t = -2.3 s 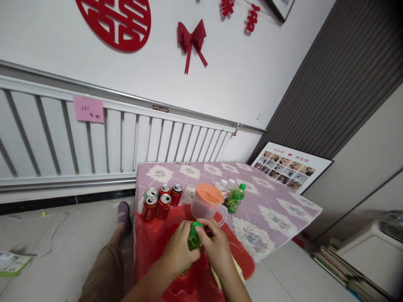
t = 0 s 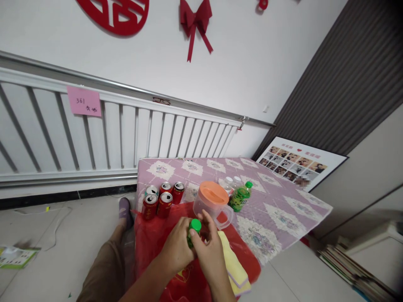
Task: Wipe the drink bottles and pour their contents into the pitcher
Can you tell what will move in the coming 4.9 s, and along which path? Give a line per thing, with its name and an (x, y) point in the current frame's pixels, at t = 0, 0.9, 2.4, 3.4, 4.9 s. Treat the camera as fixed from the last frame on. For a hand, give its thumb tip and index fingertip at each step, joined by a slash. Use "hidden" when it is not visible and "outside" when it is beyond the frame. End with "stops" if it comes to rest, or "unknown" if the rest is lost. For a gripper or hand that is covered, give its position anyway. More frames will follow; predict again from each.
clear pitcher with orange lid: (211, 202) (211, 202) (211, 202) (211, 204) (244, 223)
right hand: (194, 229)/(200, 213) (193, 228)/(194, 219) (240, 252)/(238, 249) (232, 212)/(222, 216) (270, 188)/(284, 213)

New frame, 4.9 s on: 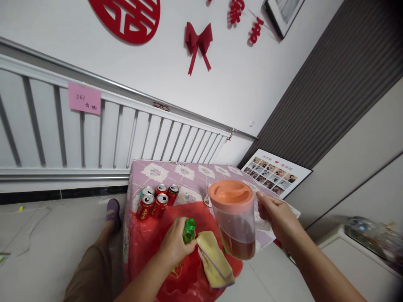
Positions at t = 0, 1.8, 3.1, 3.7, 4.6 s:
clear pitcher with orange lid: (234, 218) hidden (227, 232) stops

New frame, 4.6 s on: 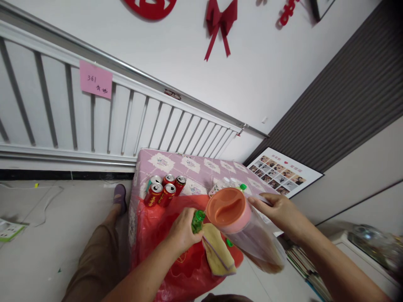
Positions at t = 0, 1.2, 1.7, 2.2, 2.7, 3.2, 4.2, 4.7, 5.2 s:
right hand: (247, 197)/(259, 212) (246, 197)/(266, 210) stops

